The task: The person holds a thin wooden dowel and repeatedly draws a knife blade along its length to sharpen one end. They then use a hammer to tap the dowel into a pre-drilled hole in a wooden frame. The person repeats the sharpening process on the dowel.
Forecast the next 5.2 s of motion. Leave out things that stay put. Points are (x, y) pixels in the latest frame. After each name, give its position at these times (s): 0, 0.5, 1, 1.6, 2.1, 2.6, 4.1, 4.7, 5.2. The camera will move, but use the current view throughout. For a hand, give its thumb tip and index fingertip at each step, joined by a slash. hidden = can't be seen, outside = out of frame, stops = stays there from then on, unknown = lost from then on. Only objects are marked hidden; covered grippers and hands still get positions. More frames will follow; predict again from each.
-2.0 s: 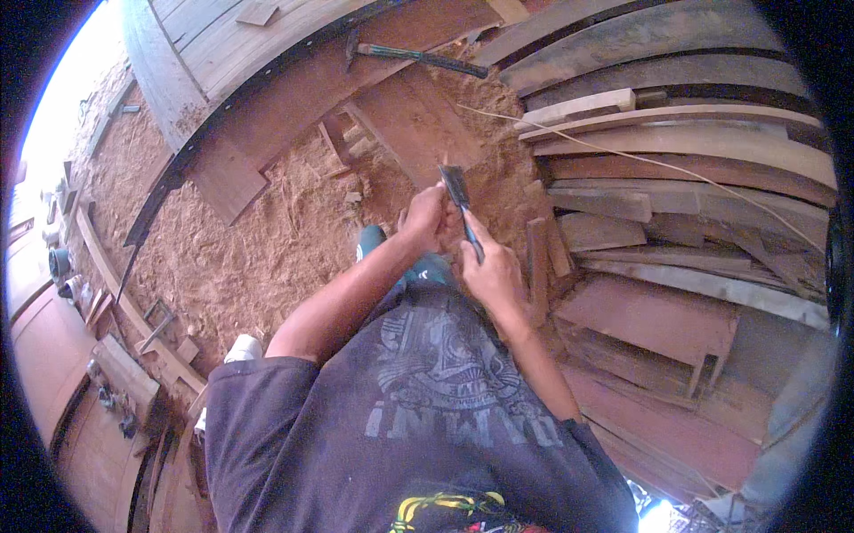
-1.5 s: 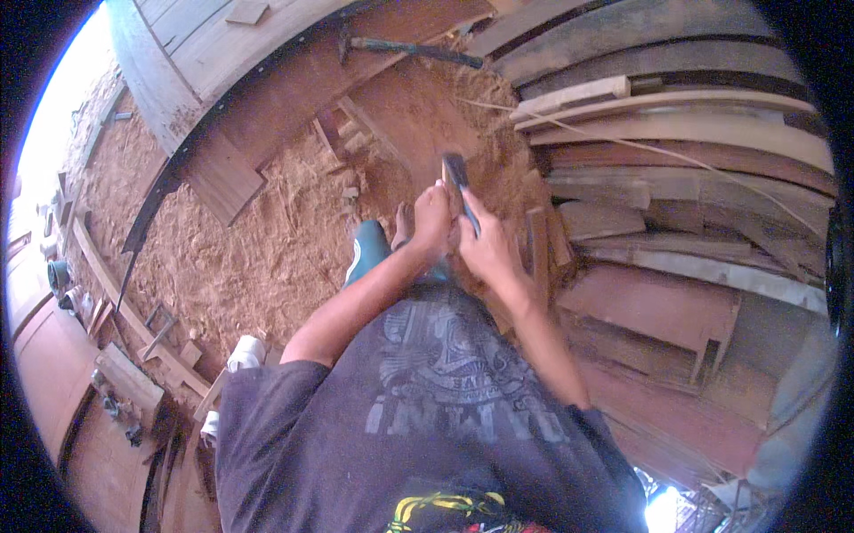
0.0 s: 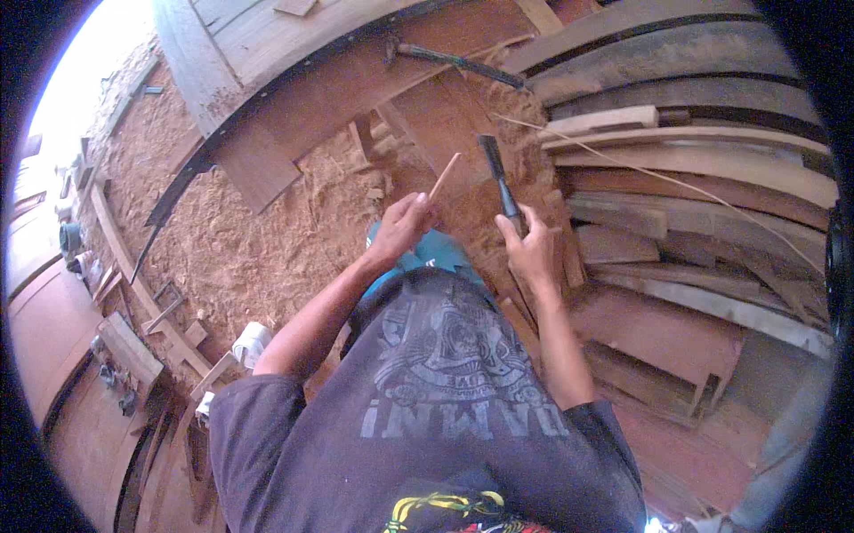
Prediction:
thin wooden dowel: (442, 180) (401, 182) (441, 164) (451, 161) (449, 158) (386, 185) (209, 102) (232, 84) (232, 86)
wide-bladed dark chisel: (503, 187) (467, 138) (485, 165) (478, 162) (473, 158) (445, 140) (457, 135) (391, 109) hidden
hammer with green and black handle: (451, 60) (451, 60) (451, 60) (451, 60) (451, 60) (451, 60) (459, 113) (352, 63) (241, 67)
left hand: (426, 196)/(431, 217) (382, 198)/(404, 219) (430, 164)/(449, 180) (451, 162)/(462, 179) (452, 159)/(460, 178) (383, 198)/(383, 186) (219, 98)/(224, 95) (243, 92)/(244, 89) (242, 95)/(245, 88)
right hand: (498, 218)/(511, 205) (477, 168)/(487, 146) (502, 204)/(499, 170) (491, 188)/(484, 165) (485, 183)/(480, 160) (471, 162)/(472, 141) (475, 165)/(478, 166) (381, 119)/(400, 128) (304, 99)/(330, 91)

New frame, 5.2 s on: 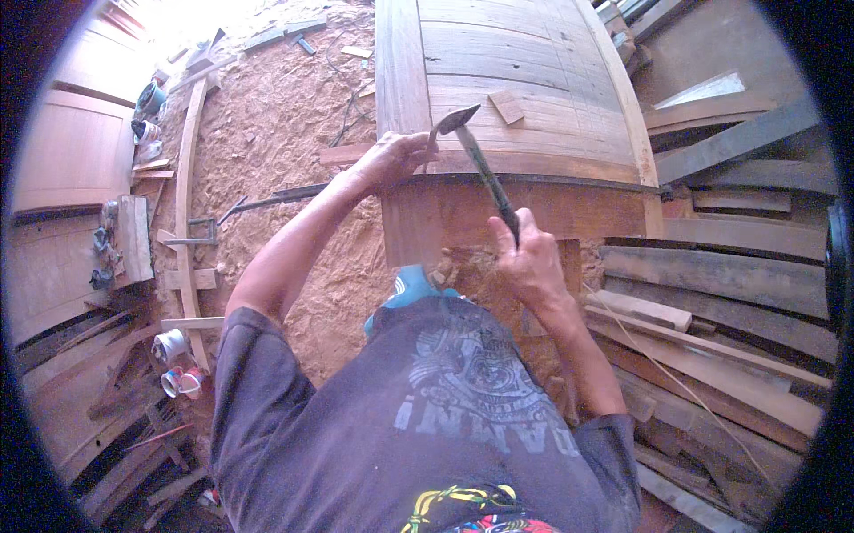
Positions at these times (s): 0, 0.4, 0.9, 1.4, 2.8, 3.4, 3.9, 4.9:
hammer with green and black handle: (483, 168) (476, 163) (496, 171) (490, 181) (568, 269) (525, 263) (487, 165) (473, 154)
left hand: (428, 155)/(433, 150) (429, 155)/(437, 148) (438, 161)/(444, 152) (428, 150)/(433, 143) (368, 236)/(384, 239) unknown
right hand: (498, 223)/(515, 228) (504, 212)/(511, 217) (507, 222)/(517, 230) (513, 214)/(526, 223) (552, 292)/(551, 308) (521, 300)/(527, 310) (504, 215)/(509, 222) (498, 198)/(516, 203)

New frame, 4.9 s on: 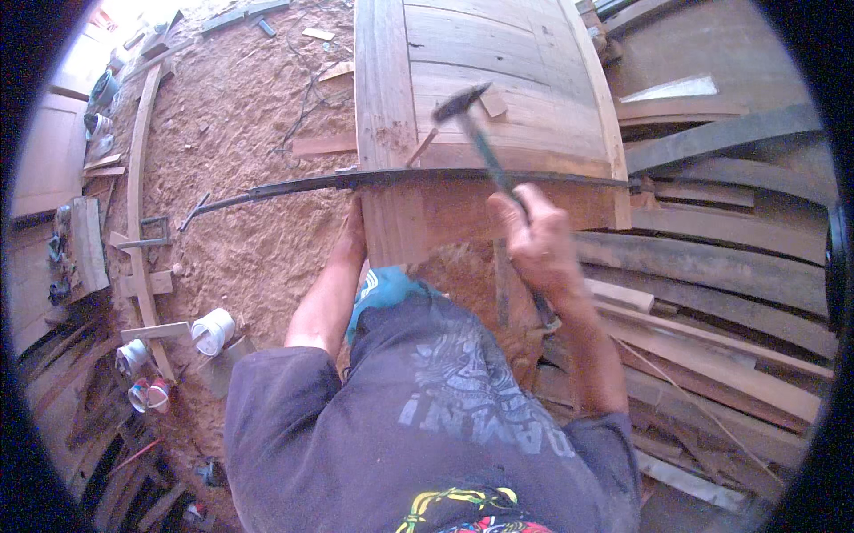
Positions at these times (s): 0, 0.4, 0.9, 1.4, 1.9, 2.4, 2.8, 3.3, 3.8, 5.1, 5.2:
thin wooden dowel: (422, 147) (422, 147) (422, 147) (422, 147) (422, 147) (422, 147) (422, 147) (422, 147) (422, 147) (476, 182) (488, 184)
wide-bladed dark chisel: hidden hidden (524, 274) (514, 280) (532, 284) (511, 165) (459, 107) (455, 140) (458, 152) (438, 98) (438, 98)
hammer with green and black handle: (488, 157) (510, 196) (556, 275) (536, 302) (569, 302) (598, 283) (565, 258) (629, 241) (675, 220) (549, 192) (548, 180)
right hand: (499, 199)/(513, 203) (513, 226)/(522, 236) (532, 286)/(535, 292) (525, 318)/(537, 302) (546, 317)/(545, 308) (569, 294)/(565, 293) (545, 268)/(536, 269) (624, 247)/(606, 249) (655, 211)/(639, 220) (538, 214)/(535, 218) (540, 202)/(544, 203)

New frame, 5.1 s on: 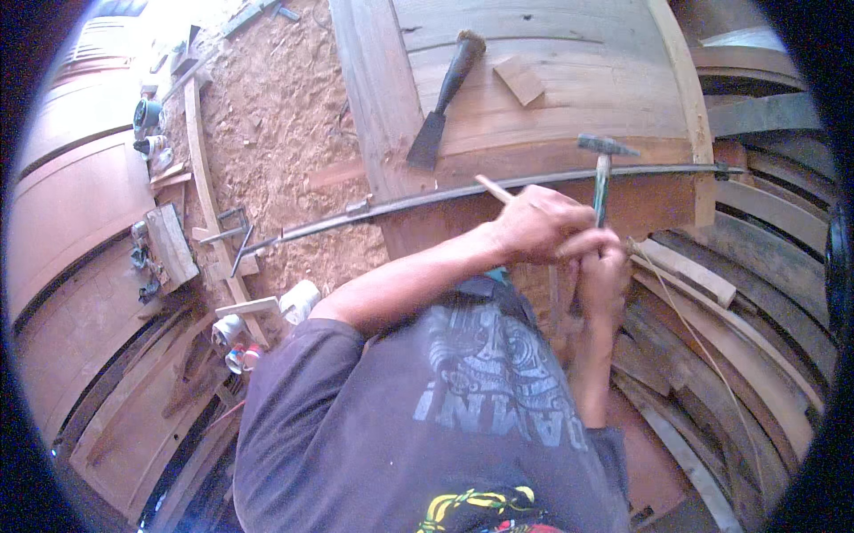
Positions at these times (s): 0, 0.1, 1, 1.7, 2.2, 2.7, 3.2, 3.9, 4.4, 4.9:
thin wooden dowel: (504, 196) (516, 202) (383, 283) (412, 282) (490, 300) (512, 306) (532, 299) (551, 275) (567, 329) (581, 336)
wide-bladed dark chisel: (446, 99) (446, 99) (447, 100) (622, 189) (691, 351) (628, 369) (623, 414) (623, 402) (637, 395) (602, 398)
hammer with green and black handle: (600, 200) (604, 179) (581, 130) (581, 130) (581, 130) (581, 130) (581, 130) (581, 130) (581, 130) hidden
left hand: (593, 245)/(581, 224) (605, 278)/(579, 251) (363, 232)/(380, 248) (396, 281)/(403, 288) (473, 304)/(471, 301) (503, 309)/(498, 303) (522, 303)/(517, 296) (545, 282)/(538, 280) (554, 329)/(555, 336) (577, 334)/(577, 343)
right hand: (585, 225)/(586, 225) (593, 205)/(602, 201) (466, 100)/(446, 87) (602, 203)/(604, 191) (667, 325)/(675, 312) (612, 343)/(614, 336) (604, 396)/(611, 387) (601, 388)/(608, 377) (617, 391)/(633, 373) (594, 403)/(602, 384)

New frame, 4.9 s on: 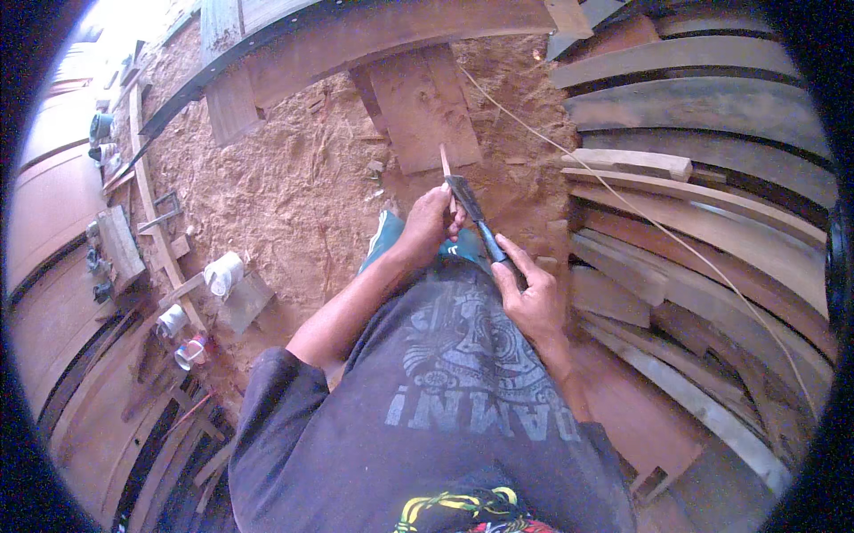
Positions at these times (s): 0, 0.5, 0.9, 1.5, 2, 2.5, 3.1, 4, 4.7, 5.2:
wide-bladed dark chisel: (482, 227) (478, 220) (472, 209) (467, 194) (469, 184) (476, 229) (464, 214) (474, 231) (470, 215) (463, 204)
left hand: (449, 183)/(459, 202) (448, 182)/(460, 199) (451, 181)/(461, 197) (452, 183)/(463, 200) (443, 185)/(464, 194) (455, 193)/(462, 212) (451, 193)/(457, 212) (455, 198)/(467, 206) (451, 201)/(461, 210) (449, 193)/(461, 203)
right hand: (497, 267)/(503, 238) (493, 254)/(496, 232) (484, 242)/(487, 219) (474, 228)/(477, 205) (472, 210)/(477, 188) (479, 259)/(484, 232) (467, 245)/(472, 219) (479, 270)/(484, 239) (474, 248)/(478, 220) (467, 237)/(472, 207)

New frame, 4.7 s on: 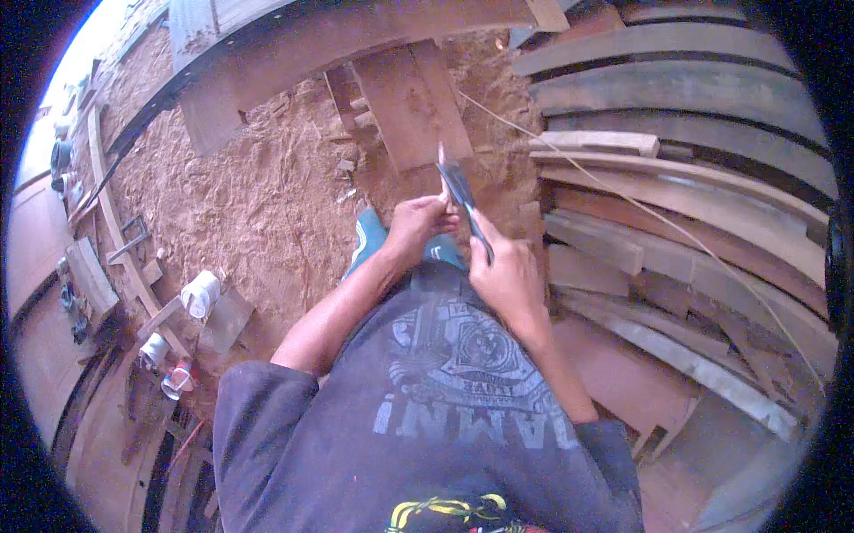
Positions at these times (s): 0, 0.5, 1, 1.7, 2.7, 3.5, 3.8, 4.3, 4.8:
wide-bladed dark chisel: (468, 209) (460, 199) (461, 185) (469, 199) (469, 210) (462, 188) (463, 199) (465, 210) (467, 200)
right hand: (477, 242)/(476, 213) (468, 231)/(468, 202) (468, 221)/(472, 194) (477, 233)/(477, 207) (473, 232)/(471, 203) (468, 224)/(470, 194) (468, 233)/(471, 205) stops

